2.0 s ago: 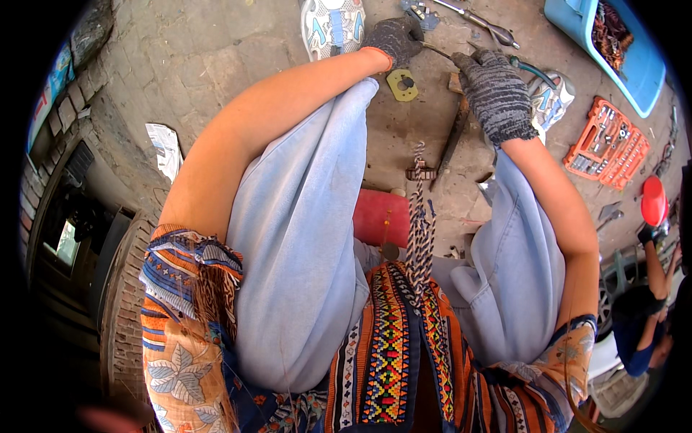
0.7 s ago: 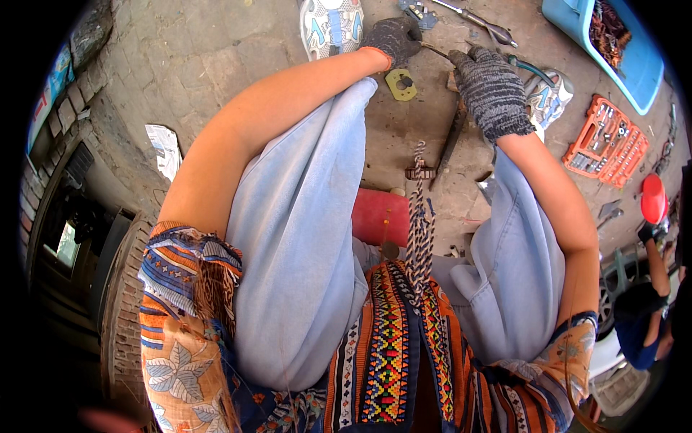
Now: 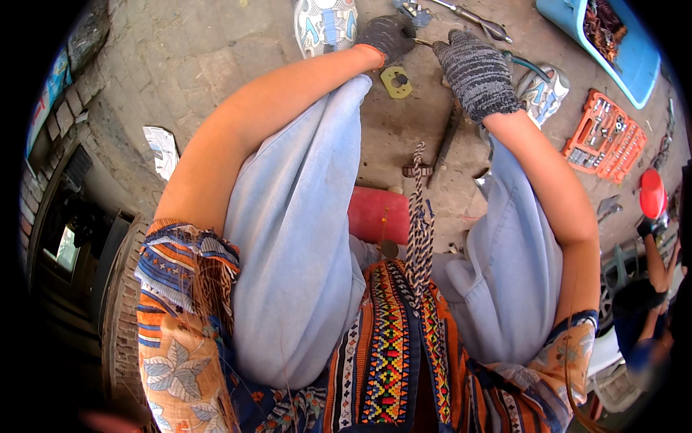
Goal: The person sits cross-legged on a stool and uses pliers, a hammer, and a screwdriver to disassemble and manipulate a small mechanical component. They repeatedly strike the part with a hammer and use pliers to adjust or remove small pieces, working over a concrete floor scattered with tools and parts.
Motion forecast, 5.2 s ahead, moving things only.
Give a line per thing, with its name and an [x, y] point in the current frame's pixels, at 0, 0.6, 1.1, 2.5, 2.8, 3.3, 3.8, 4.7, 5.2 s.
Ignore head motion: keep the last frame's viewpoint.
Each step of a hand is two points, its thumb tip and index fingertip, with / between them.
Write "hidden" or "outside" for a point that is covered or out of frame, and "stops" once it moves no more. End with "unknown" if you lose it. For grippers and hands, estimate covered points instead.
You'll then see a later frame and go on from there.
yellow and black screwdriver: [429, 44] [434, 44] [417, 47] hidden [505, 63] stops
small copper brush holder with spring: [413, 39] [411, 40] hidden [432, 53] [468, 80] [484, 148] [488, 203] [482, 193] [478, 187]
left hand: [412, 40]/[411, 34] [412, 42]/[410, 32] [416, 38]/[416, 28] [422, 54]/[424, 38] [443, 90]/[454, 71] [441, 158]/[469, 134] [420, 183]/[455, 165] [397, 190]/[436, 175] [400, 153]/[438, 147]
right hand: [452, 57]/[445, 48] [455, 48]/[445, 38] [442, 53]/[434, 44] [463, 57]/[470, 26] [464, 96]/[467, 69] [474, 167]/[478, 125] [473, 176]/[480, 118] [482, 169]/[479, 123] [471, 210]/[476, 167]

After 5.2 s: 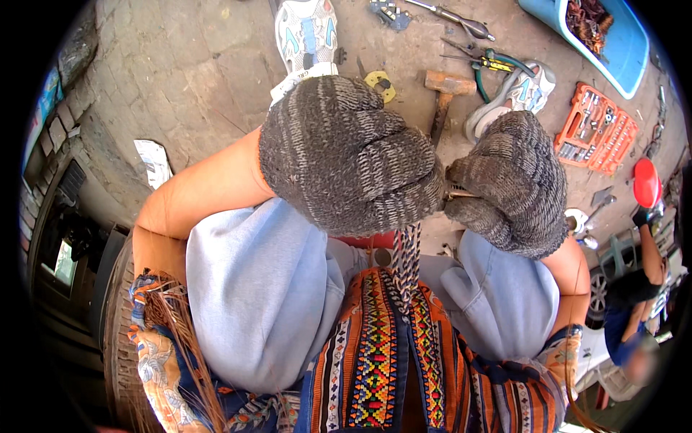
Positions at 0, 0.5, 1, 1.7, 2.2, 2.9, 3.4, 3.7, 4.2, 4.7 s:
yellow and black screwdriver: [484, 62] [484, 62] [484, 62] [484, 62] [472, 62] [445, 70] [481, 71] [444, 105] [422, 74] [437, 67]
small copper brush holder with spring: [460, 194] [453, 195] [447, 133] [423, 71] [412, 48] [403, 44] [453, 51] [467, 58] stops
left hand: [379, 162]/[418, 153] [382, 181]/[417, 168] [393, 131]/[426, 113] [411, 42]/[427, 31] [405, 44]/[411, 36] [398, 44]/[396, 33] [435, 47]/[436, 43] [446, 56]/[447, 48] [450, 54]/[446, 50] [447, 55]/[445, 53]
right hand: [452, 218]/[455, 174] [452, 215]/[457, 169] [453, 162]/[458, 109] [477, 62]/[480, 49] [486, 66]/[484, 50] [454, 74]/[454, 59] [461, 68]/[467, 51] [475, 79]/[483, 48] [473, 77]/[490, 50] [473, 78]/[493, 49]

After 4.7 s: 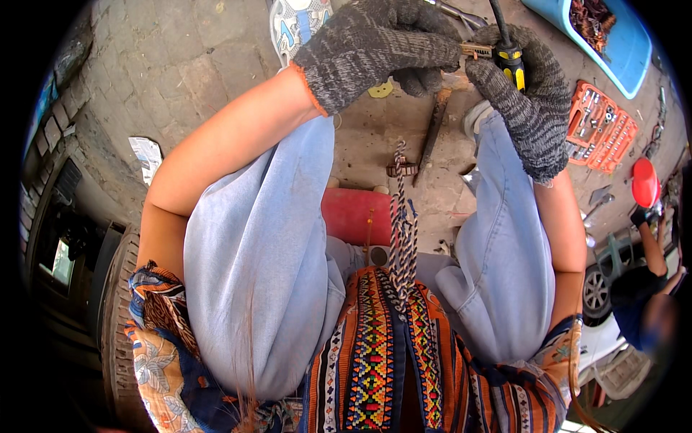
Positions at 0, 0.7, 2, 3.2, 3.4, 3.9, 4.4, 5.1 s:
yellow and black screwdriver: [508, 52] [524, 56] [456, 68] [419, 53] [419, 53] [415, 49] [420, 52] [485, 56]
small copper brush holder with spring: [476, 51] [481, 53] [409, 34] [403, 40] [405, 40] [405, 42] [404, 42] [438, 83]
left hand: [452, 50]/[449, 47] [444, 51]/[457, 27] [405, 34]/[403, 23] [399, 41]/[395, 30] [400, 41]/[398, 30] [399, 39]/[398, 30] [394, 37]/[393, 34] [429, 87]/[437, 63]
right hand: [477, 74]/[497, 45] [487, 77]/[499, 44] [466, 73]/[464, 57] [447, 71]/[439, 50] [444, 71]/[436, 50] [442, 63]/[432, 46] [447, 66]/[439, 49] [447, 96]/[451, 74]

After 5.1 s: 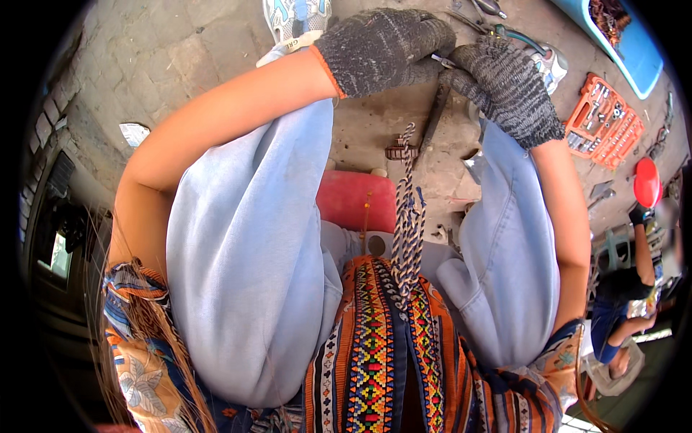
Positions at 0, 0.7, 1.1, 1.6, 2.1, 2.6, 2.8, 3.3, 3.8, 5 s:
small copper brush holder with spring: [444, 62] [453, 125] [463, 137] [457, 120] [474, 170] [477, 129] [477, 111] [481, 92] [472, 102] [489, 115]
left hand: [436, 66]/[445, 41] [414, 134]/[435, 110] [424, 152]/[440, 121] [416, 140]/[455, 98] [398, 169]/[443, 158] [420, 138]/[471, 137] [410, 111]/[452, 102] [422, 99]/[449, 63] [405, 102]/[443, 76] [414, 113]/[456, 84]
right hand: [453, 76]/[458, 53] [459, 141]/[460, 111] [464, 162]/[459, 131] [466, 140]/[472, 103] [470, 193]/[451, 171] [490, 158]/[470, 128] [496, 141]/[476, 96] [476, 126]/[500, 46] [475, 139]/[490, 90] [483, 137]/[493, 95]

